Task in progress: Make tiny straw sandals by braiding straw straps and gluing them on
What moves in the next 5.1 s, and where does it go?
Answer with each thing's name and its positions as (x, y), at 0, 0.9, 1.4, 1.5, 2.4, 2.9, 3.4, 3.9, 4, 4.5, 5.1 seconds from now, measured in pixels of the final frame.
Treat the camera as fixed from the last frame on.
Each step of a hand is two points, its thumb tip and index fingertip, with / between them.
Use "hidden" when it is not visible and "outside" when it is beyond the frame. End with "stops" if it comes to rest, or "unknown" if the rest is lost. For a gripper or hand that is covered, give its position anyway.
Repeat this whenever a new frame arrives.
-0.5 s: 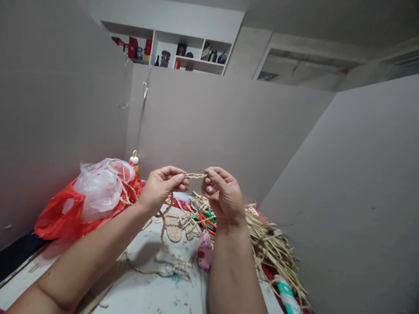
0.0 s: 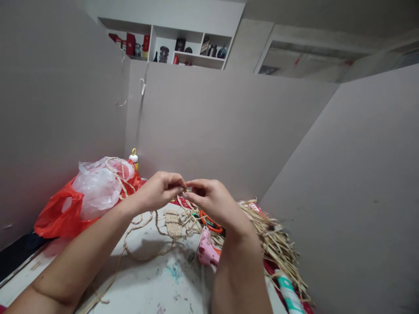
long braided straw strap: (185, 191) (187, 183) (191, 178) (192, 178) (193, 176) (195, 178) (195, 175) (194, 172) (195, 171) (166, 148) (164, 149)
left hand: (183, 191)/(185, 196) (187, 182)/(188, 185) (189, 178)/(190, 177) (190, 179)/(187, 180) (194, 182)/(193, 175) (199, 191)/(200, 189) (194, 186)/(196, 195) (195, 181)/(192, 187) (195, 180)/(192, 186) (171, 158)/(170, 162) (168, 158)/(169, 163)
right hand: (185, 194)/(183, 198) (185, 189)/(187, 198) (187, 183)/(190, 193) (188, 180)/(192, 193) (198, 168)/(191, 170) (201, 166)/(196, 170) (203, 165)/(199, 170) (204, 163)/(200, 169) (204, 163)/(200, 170) (172, 183)/(182, 178) (182, 186)/(182, 189)

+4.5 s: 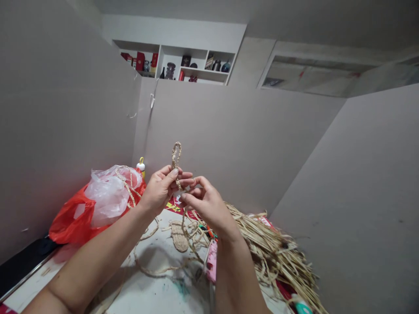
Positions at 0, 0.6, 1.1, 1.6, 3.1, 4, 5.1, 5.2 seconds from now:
long braided straw strap: (176, 160) (174, 160) (178, 162) (195, 181) (203, 200) (183, 172) (170, 176) (171, 178)
left hand: (181, 169)/(180, 173) (178, 168)/(179, 174) (181, 172)/(183, 177) (195, 193)/(195, 198) (198, 207)/(197, 213) (177, 169)/(189, 164) (167, 163)/(173, 172) (170, 162)/(175, 174)
right hand: (181, 193)/(191, 189) (191, 196)/(190, 200) (186, 192)/(186, 204) (201, 195)/(204, 210) (217, 196)/(216, 199) (195, 179)/(195, 184) (197, 199)/(201, 202) (201, 198)/(202, 202)

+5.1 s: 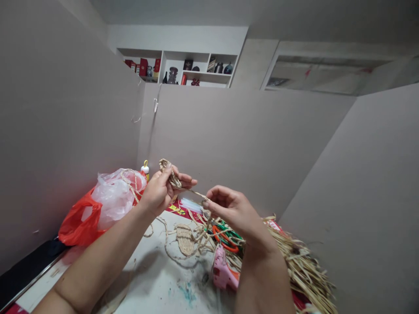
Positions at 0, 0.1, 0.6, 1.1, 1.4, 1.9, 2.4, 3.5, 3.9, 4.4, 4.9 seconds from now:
long braided straw strap: (174, 179) (175, 181) (181, 187) (193, 190) (197, 194) (203, 204) (203, 206) (198, 186) (178, 202) (173, 224) (189, 294)
left hand: (171, 166)/(177, 175) (174, 165)/(179, 176) (191, 176)/(189, 191) (199, 193)/(196, 206) (204, 197)/(199, 210) (205, 210)/(196, 222) (209, 215)/(193, 226) (187, 190)/(192, 190) (186, 189)/(188, 187) (180, 213)/(180, 203) (198, 285)/(193, 258)
right hand: (201, 202)/(205, 205) (205, 201)/(207, 204) (207, 201)/(204, 203) (206, 202)/(209, 206) (207, 205)/(209, 203) (213, 203)/(215, 202) (209, 201)/(208, 202) (209, 194)/(211, 197) (177, 193)/(183, 197) (174, 217)/(184, 205) (190, 298)/(196, 252)

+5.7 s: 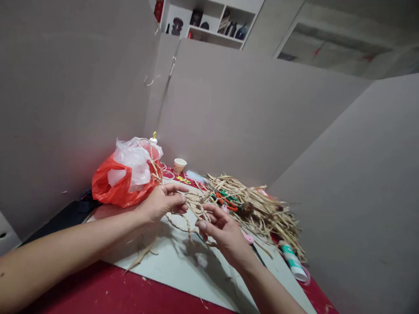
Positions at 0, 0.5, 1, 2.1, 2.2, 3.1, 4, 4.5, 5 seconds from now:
long braided straw strap: (190, 214) (197, 206) (194, 228) (191, 220) (190, 217) (190, 214) (188, 215) (186, 215) (182, 230)
left hand: (190, 199)/(187, 193) (195, 209)/(188, 205) (192, 219)/(186, 222) (184, 215)/(183, 214) (184, 212)/(181, 211) (190, 220)/(190, 228) (194, 215)/(189, 223) (192, 212)/(183, 217) (185, 210)/(179, 212)
right hand: (199, 223)/(201, 208) (208, 200)/(205, 204) (202, 219)/(201, 225) (191, 227)/(189, 221) (196, 220)/(194, 217) (187, 210)/(187, 211) (191, 204)/(190, 209) (189, 206)/(185, 209) (243, 197)/(243, 206)

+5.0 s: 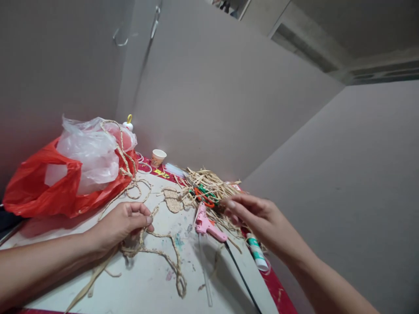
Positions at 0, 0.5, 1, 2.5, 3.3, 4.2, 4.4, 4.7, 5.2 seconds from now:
long braided straw strap: (149, 246) (148, 248) (150, 245) (169, 242) (188, 236) (165, 242) (174, 229) (200, 226) (199, 230)
pink hot glue gun: (206, 224) (205, 221) (224, 226) (207, 218) (199, 216) (224, 212) (225, 212) (226, 216) (225, 221)
left hand: (156, 219)/(148, 220) (155, 221)/(149, 221) (157, 225)/(150, 227) (184, 209)/(178, 213) (190, 201)/(185, 202) (178, 227)/(182, 227) (194, 216)/(191, 208) (212, 218)/(200, 213) (209, 221)/(201, 220)
right hand: (225, 202)/(222, 211) (217, 234)/(210, 225) (229, 236)/(227, 229) (211, 217)/(213, 225) (207, 219)/(207, 223) (214, 207)/(215, 222) (213, 207)/(212, 222) (211, 212)/(207, 220) (206, 216)/(204, 225)

